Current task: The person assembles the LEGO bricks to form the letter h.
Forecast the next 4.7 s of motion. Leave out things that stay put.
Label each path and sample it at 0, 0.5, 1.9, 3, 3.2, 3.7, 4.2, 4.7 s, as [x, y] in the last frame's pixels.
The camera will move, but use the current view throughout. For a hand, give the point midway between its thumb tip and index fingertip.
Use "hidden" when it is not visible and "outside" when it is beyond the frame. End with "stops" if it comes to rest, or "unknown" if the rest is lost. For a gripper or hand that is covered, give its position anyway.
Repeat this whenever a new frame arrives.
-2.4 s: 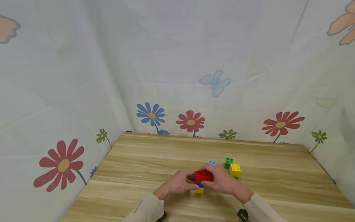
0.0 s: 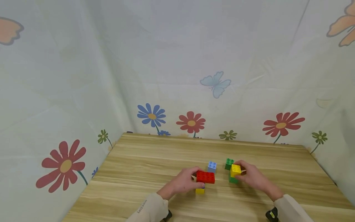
yellow and green brick stack: [235, 173] [233, 176] [220, 185] [217, 188] [217, 188] [216, 189] stops
left hand: [201, 177] [204, 178] [207, 178] [207, 178] stops
right hand: [228, 169] [226, 173] [213, 182] [209, 183] [209, 184] stops

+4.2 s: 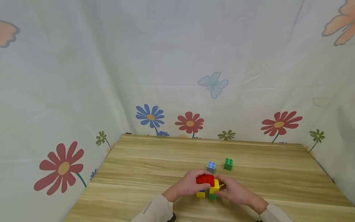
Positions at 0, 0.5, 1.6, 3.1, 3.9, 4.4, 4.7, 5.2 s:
left hand: [208, 178] [209, 179] [209, 180] [201, 181] [199, 182] stops
right hand: [207, 185] [208, 186] [208, 186] [215, 183] [228, 161] [225, 161] stops

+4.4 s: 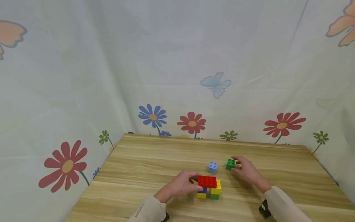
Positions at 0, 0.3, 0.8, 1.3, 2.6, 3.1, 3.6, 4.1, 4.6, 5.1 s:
green square brick: [230, 165] [230, 165] [229, 165] [229, 170] [222, 173] [213, 177] [208, 178] [206, 179] [203, 179] [203, 179]
right hand: [227, 161] [226, 162] [225, 163] [225, 167] [215, 170] [207, 174] [203, 176] [201, 177] [198, 177] [198, 178]

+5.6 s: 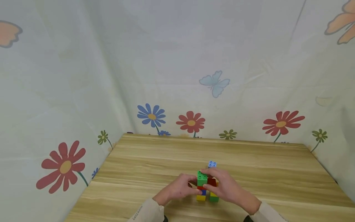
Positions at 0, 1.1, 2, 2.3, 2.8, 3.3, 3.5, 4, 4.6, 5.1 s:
right hand: [197, 178] [197, 177] [205, 174] [210, 170] [214, 166] [211, 163] stops

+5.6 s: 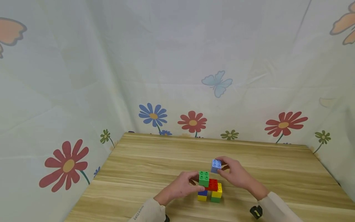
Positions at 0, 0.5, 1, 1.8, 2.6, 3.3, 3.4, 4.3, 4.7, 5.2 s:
light blue square brick: [216, 166] [215, 165] [214, 165] [206, 168] stops
right hand: [211, 164] [210, 163] [209, 162] [202, 165] [199, 170] stops

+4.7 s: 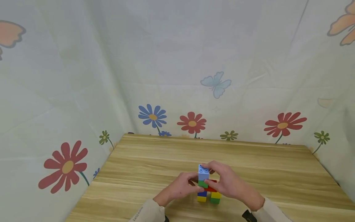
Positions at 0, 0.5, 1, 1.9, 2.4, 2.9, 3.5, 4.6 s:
red, blue and yellow brick stack: [205, 191] [205, 192] [205, 191] [204, 191] [204, 191] [204, 191] [205, 187] [204, 179]
yellow and green brick stack: [216, 197] [216, 197] [215, 197] [215, 197] [215, 197] [216, 195] [216, 193] [216, 184]
green square brick: [202, 184] [203, 184] [202, 184] [202, 184] [203, 184] [203, 184] [204, 176] [203, 162]
light blue square brick: [204, 173] [204, 172] [204, 173] [204, 173] [204, 173] [204, 173] [204, 164] [203, 152]
left hand: [201, 181] [201, 182] [201, 182] [202, 182] [201, 182] [200, 184] [200, 178] [200, 173]
right hand: [198, 173] [198, 173] [198, 174] [198, 173] [201, 172] [210, 184] [210, 179] [209, 172]

